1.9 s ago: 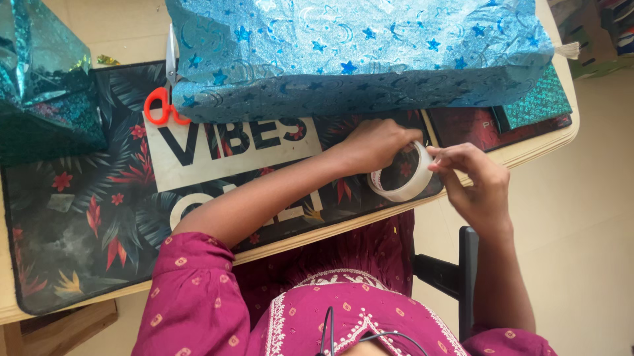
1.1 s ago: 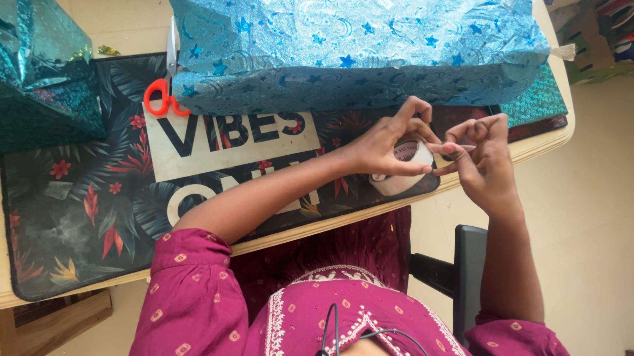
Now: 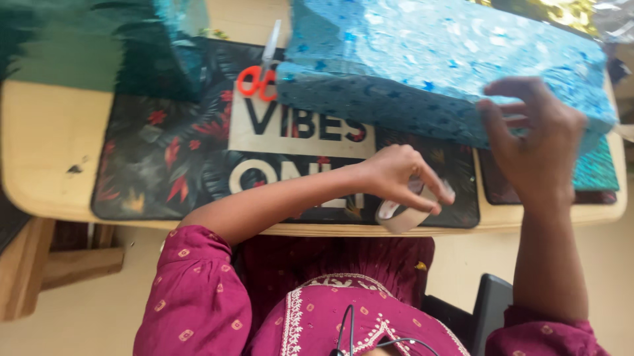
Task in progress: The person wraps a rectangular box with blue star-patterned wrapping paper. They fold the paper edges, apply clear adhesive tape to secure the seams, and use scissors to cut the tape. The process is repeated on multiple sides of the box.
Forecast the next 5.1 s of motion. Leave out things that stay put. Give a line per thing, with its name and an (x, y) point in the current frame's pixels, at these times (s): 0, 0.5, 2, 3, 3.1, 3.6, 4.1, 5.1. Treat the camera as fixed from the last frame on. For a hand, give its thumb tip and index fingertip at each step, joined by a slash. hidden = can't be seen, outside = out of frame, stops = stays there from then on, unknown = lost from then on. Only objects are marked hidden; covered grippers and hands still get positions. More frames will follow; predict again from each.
roll of clear tape: (407, 206) (375, 198) (379, 181) (376, 172) (375, 171) (376, 176) (373, 177) (368, 182)
orange-handled scissors: (262, 69) (246, 63) (448, 194) (450, 175) (445, 171) (432, 174) (434, 171) (432, 178)
small piece of clear tape: hidden hidden hidden hidden hidden (400, 148) (396, 146) (412, 138)
left hand: (430, 210)/(439, 199) (397, 179)/(402, 161) (406, 182)/(408, 153) (393, 184)/(410, 148) (393, 185)/(409, 150) (389, 190)/(409, 154) (386, 188)/(406, 156) (378, 209)/(422, 140)
right hand: (483, 95)/(493, 90) (252, 98)/(239, 78) (459, 219)/(483, 200) (470, 199)/(487, 161) (464, 194)/(479, 159) (446, 195)/(453, 170) (453, 188)/(455, 172) (447, 192)/(446, 174)

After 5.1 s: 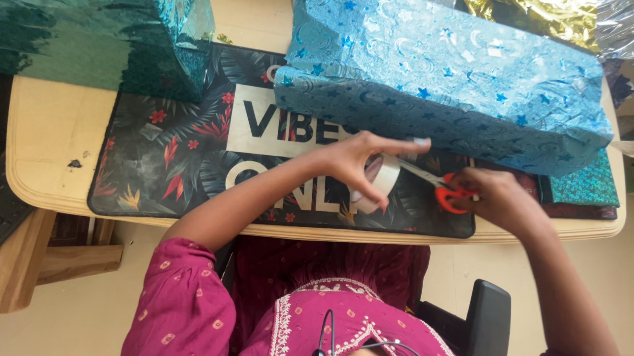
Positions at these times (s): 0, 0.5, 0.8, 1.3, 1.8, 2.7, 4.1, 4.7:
roll of clear tape: (376, 183) (217, 162) (175, 158) (170, 155) stops
orange-handled scissors: (439, 184) (347, 169) (290, 153) (277, 146) stops
small piece of clear tape: (421, 142) (385, 141) (362, 141) (320, 139) (354, 140) (471, 125) (463, 118) (460, 118)
left hand: (385, 211)/(431, 145) (229, 179)/(228, 95) (211, 179)/(207, 84) (319, 182)/(302, 83) (348, 165)/(346, 95) (427, 112)/(444, 99) (428, 124)/(436, 109) (423, 132)/(447, 126)
right hand: (454, 199)/(453, 181) (365, 184)/(368, 170) (302, 163)/(310, 156) (322, 148)/(326, 123) (365, 146)/(358, 138) (476, 127)/(486, 125) (475, 135)/(469, 117) (463, 125)/(465, 116)

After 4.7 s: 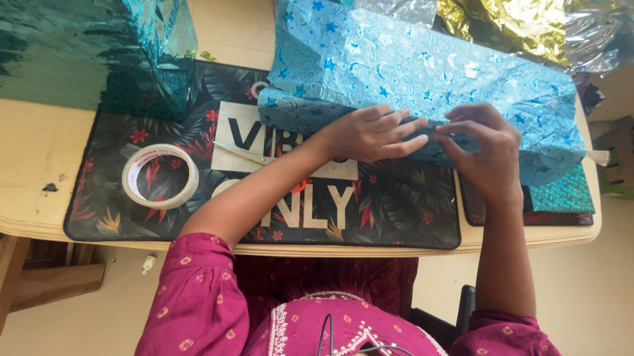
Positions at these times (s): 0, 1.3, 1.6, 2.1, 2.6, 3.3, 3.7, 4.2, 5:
box in blue star-patterned paper: (421, 89) (417, 87) (423, 87) (414, 85) (415, 91) (410, 98) (399, 96) (351, 84) (362, 90)
left hand: (402, 142)/(424, 136) (402, 140)/(426, 128) (404, 136)/(427, 123) (400, 153)/(424, 124) (389, 133)/(400, 119) (329, 75)/(319, 89) (340, 119)/(309, 135) (347, 187)/(322, 152) (312, 84)/(300, 74)
right hand: (440, 135)/(441, 126) (436, 121)/(443, 107) (449, 120)/(445, 109) (445, 112)/(440, 100) (416, 130)/(427, 97) (510, 127)/(530, 118) (509, 120)/(525, 101) (463, 47)/(467, 15) (437, 133)/(416, 115)

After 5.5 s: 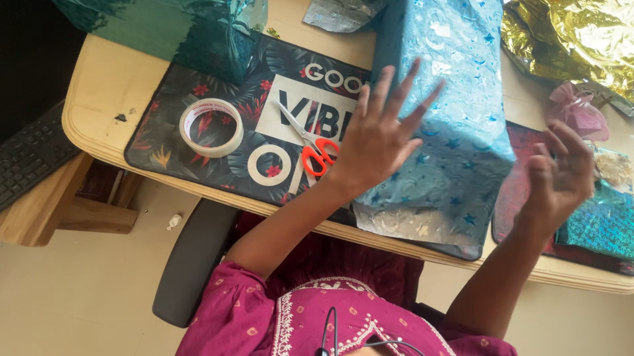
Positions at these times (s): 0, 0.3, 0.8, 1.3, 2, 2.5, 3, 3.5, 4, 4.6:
box in blue star-patterned paper: (441, 104) (441, 104) (440, 91) (451, 104) (441, 94) (442, 95) (443, 89) (443, 92) (445, 94) (442, 84)
left hand: (417, 138)/(436, 86) (407, 147)/(448, 134) (393, 176)/(419, 150) (461, 188)/(469, 176) (486, 157)/(498, 153) (477, 165)/(477, 154) (449, 176)/(482, 160) (444, 177)/(478, 161) (442, 178)/(473, 161) (442, 186)/(465, 167)
right hand: (530, 156)/(548, 133) (448, 159)/(459, 160) (434, 174)/(439, 173) (497, 170)/(524, 175) (481, 173)/(499, 175) (481, 179)/(498, 182) (472, 184)/(486, 187) (473, 185)/(489, 186) (460, 185)/(470, 191) (455, 183)/(465, 184)

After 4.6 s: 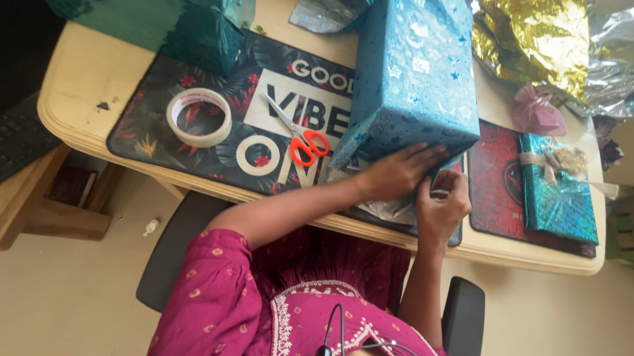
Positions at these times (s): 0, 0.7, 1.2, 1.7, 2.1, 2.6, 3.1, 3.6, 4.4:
left hand: (418, 180)/(439, 161) (426, 164)/(432, 152) (408, 166)/(414, 152) (389, 158)/(382, 158) (394, 165)/(389, 146) (364, 162)/(360, 148) (400, 167)/(388, 166) (378, 191)/(387, 173) (348, 203)/(350, 197)
right hand: (429, 176)/(439, 176) (419, 163)/(428, 164) (409, 179)/(423, 162) (432, 150)/(465, 130) (429, 147)/(459, 121) (414, 148)/(456, 125) (403, 146)/(455, 122) (400, 147)/(453, 123) (402, 145)/(458, 121)

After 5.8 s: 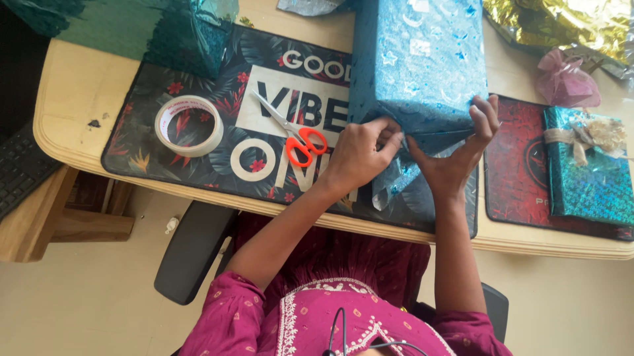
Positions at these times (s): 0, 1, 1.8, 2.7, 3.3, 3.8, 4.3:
box in blue star-patterned paper: (418, 71) (421, 83) (417, 94) (418, 90) (419, 83) (423, 82) (427, 69)
left hand: (398, 138)/(396, 134) (342, 172)/(355, 157) (347, 163)/(337, 165) (425, 104)/(457, 83) (410, 150)/(407, 150) (402, 151)/(404, 151) (397, 146)/(394, 150)
right hand: (407, 135)/(468, 113) (402, 161)/(397, 150) (340, 226)/(362, 196) (375, 222)/(369, 213) (360, 214)/(370, 211) (411, 194)/(408, 185) (436, 138)/(436, 140)

